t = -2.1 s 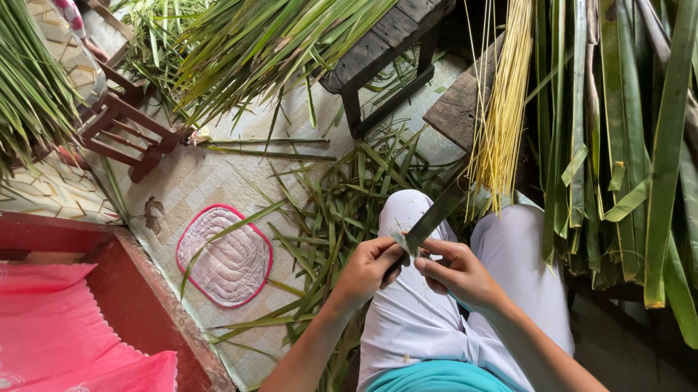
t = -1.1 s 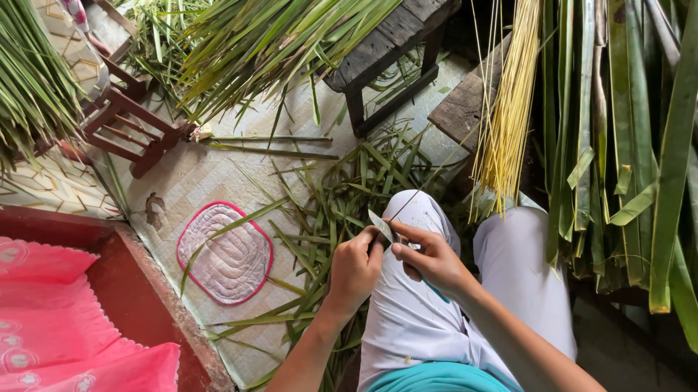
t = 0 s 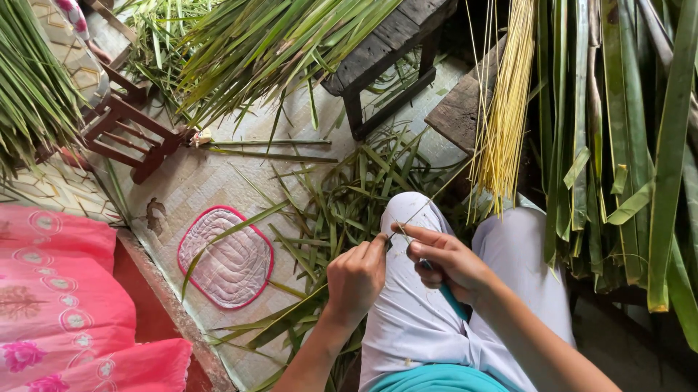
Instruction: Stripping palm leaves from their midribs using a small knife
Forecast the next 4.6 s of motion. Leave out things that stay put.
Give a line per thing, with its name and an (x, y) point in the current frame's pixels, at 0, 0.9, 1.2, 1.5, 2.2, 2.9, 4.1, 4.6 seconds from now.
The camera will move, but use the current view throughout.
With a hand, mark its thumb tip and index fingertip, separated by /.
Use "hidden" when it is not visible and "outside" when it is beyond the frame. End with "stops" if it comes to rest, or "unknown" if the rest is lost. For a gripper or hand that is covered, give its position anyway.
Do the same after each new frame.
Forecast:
small knife with teal handle: (428, 268) (444, 269) (456, 259) (428, 263) (447, 255) (445, 273) stops
green palm leaflet with midrib: (393, 235) (397, 245) (399, 244) (402, 246) (401, 249) (399, 257) (395, 243) (395, 242)
left hand: (383, 243)/(387, 235) (396, 253)/(405, 267) (392, 253)/(401, 272) (397, 248)/(408, 261) (399, 250)/(401, 266) (396, 260)/(395, 277) (382, 258)/(389, 234) (380, 259)/(386, 230)
right hand: (415, 247)/(400, 224) (425, 250)/(409, 229) (438, 230)/(427, 207) (418, 252)/(412, 228) (434, 232)/(427, 205) (433, 253)/(416, 227) (432, 241)/(416, 218) (429, 244)/(415, 219)

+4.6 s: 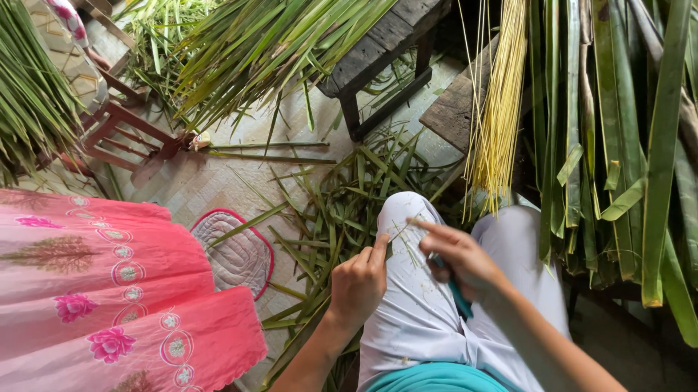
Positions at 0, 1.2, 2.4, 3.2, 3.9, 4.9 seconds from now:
small knife with teal handle: (445, 272) (415, 278) (439, 255) (453, 245) (457, 239) (426, 270)
left hand: (376, 260)/(381, 231) (385, 259)/(391, 240) (380, 259)/(385, 230) (371, 262)/(382, 228) (370, 258)/(380, 229) (395, 253)/(408, 266)
right hand: (423, 243)/(409, 219) (402, 270)/(397, 227) (420, 235)/(416, 205) (441, 215)/(428, 191) (450, 207)/(430, 192) (415, 252)/(405, 231)

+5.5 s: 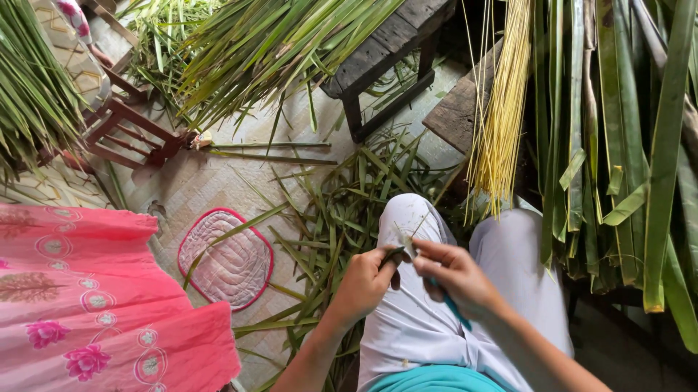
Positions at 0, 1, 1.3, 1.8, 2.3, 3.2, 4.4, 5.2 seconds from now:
small knife with teal handle: (432, 277) (465, 240) (451, 271) (449, 279) (447, 282) (440, 263) (419, 263) (440, 243)
green palm leaflet with midrib: (397, 252) (393, 246) (395, 245) (398, 254) (396, 243) (397, 236) (417, 231) (392, 232)
left hand: (400, 258)/(404, 274) (373, 268)/(382, 240) (376, 265)/(385, 233) (393, 264)/(400, 278) (372, 272)/(381, 236) (389, 260)/(397, 247) (400, 250)/(397, 259) (383, 252)/(387, 241)
right hand: (418, 262)/(409, 240) (458, 217)/(441, 197) (432, 241)/(413, 220) (432, 253)/(412, 230) (429, 252)/(412, 227) (430, 234)/(418, 209) (411, 254)/(405, 229) (424, 223)/(424, 196)

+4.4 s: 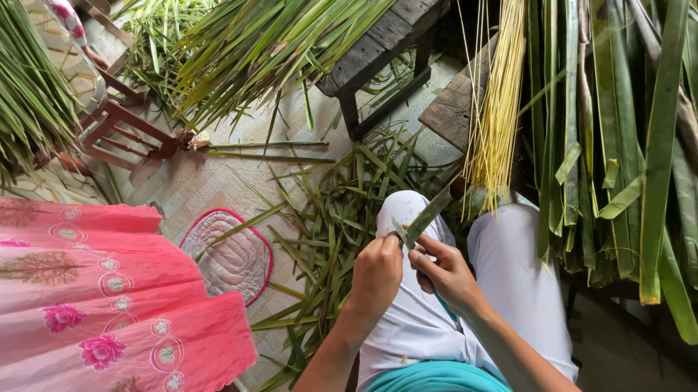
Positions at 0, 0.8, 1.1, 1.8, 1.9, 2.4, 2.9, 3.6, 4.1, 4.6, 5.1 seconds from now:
small knife with teal handle: (419, 261) (440, 241) (418, 261) (464, 221) (448, 251) (464, 245) (468, 244) (473, 231) (464, 244) (469, 245) (451, 275)
green palm leaflet with midrib: (417, 229) (392, 231) (396, 233) (406, 244) (403, 242) (405, 253) (407, 246) (399, 241) stops
left hand: (400, 248)/(397, 257) (383, 250)/(387, 240) (394, 248)/(398, 250) (398, 266)/(407, 259) (398, 256)/(407, 259) (399, 258)/(403, 280) (399, 267)/(404, 258) (382, 268)/(391, 234) (376, 260)/(386, 229) (376, 259)/(387, 227) (397, 256)/(401, 251)
right hand: (411, 252)/(405, 227) (423, 221)/(423, 194) (408, 251)/(403, 224) (453, 201)/(446, 171) (430, 230)/(421, 200) (452, 221)/(440, 196) (455, 216)/(438, 196) (465, 211)/(448, 188) (455, 226)/(435, 202) (460, 221)/(439, 198) (433, 243)/(416, 218)

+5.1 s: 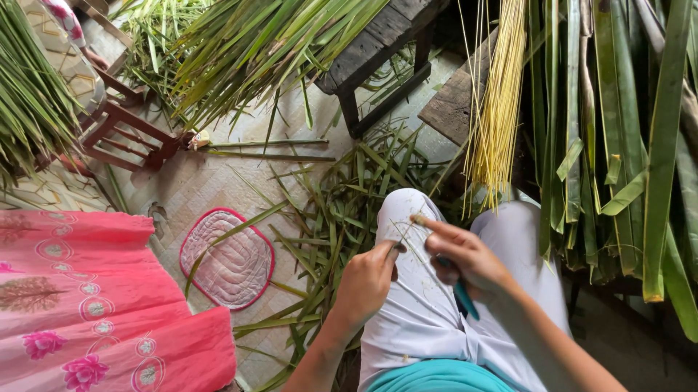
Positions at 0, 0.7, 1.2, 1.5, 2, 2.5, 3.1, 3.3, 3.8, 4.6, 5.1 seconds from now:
small knife with teal handle: (449, 272) (461, 265) (459, 265) (461, 252) (440, 260) (446, 237) (420, 273) (421, 270) (435, 279) (434, 267) (459, 218)
green palm leaflet with midrib: (399, 242) (399, 238) (402, 238) (401, 242) (392, 233) (401, 227) (417, 216) (423, 220) (420, 226) (422, 216) (400, 235)
left hand: (395, 255)/(399, 249) (387, 263)/(390, 249) (388, 262)/(393, 244) (389, 266)/(395, 256) (390, 261)/(399, 255) (391, 260)/(408, 255) (398, 240)/(398, 234) (396, 244)/(401, 237) (400, 244)/(407, 239) (402, 239)/(406, 234) (393, 253)/(395, 244)
right hand: (431, 241)/(414, 216) (445, 233)/(426, 208) (444, 235)/(426, 205) (450, 224)/(432, 200) (423, 232)/(409, 208) (438, 211)/(426, 187) (405, 253)/(402, 221) (410, 252)/(402, 223) (421, 253)/(411, 234) (418, 249)/(410, 223) (448, 202)/(439, 174)

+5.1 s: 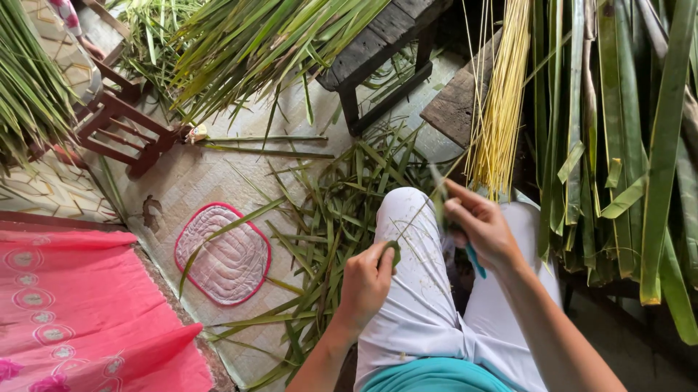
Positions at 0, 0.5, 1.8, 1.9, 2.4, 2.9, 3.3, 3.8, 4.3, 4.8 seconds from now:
small knife with teal handle: (458, 221) (429, 262) (461, 239) (452, 258) (455, 253) (448, 254) (449, 254) (476, 297) (494, 309) (515, 306)
green palm leaflet with midrib: (399, 236) (401, 231) (400, 244) (399, 242) (397, 244) (395, 247) (404, 250) (437, 247) (472, 256) (510, 255)
left hand: (391, 255)/(394, 246) (401, 236)/(406, 250) (389, 260)/(390, 254) (388, 256)/(389, 250) (387, 253)/(391, 265) (388, 257)/(393, 269) (412, 265)/(416, 263) (437, 249)/(445, 242) (461, 264)/(468, 256) (487, 324)/(497, 318)
right hand: (447, 205)/(438, 177) (415, 245)/(410, 219) (451, 215)/(432, 193) (437, 231)/(420, 205) (440, 225)/(422, 207) (433, 228)/(421, 207) (425, 226)/(417, 203) (474, 288)/(466, 260) (489, 294)/(478, 260) (512, 281)/(497, 256)

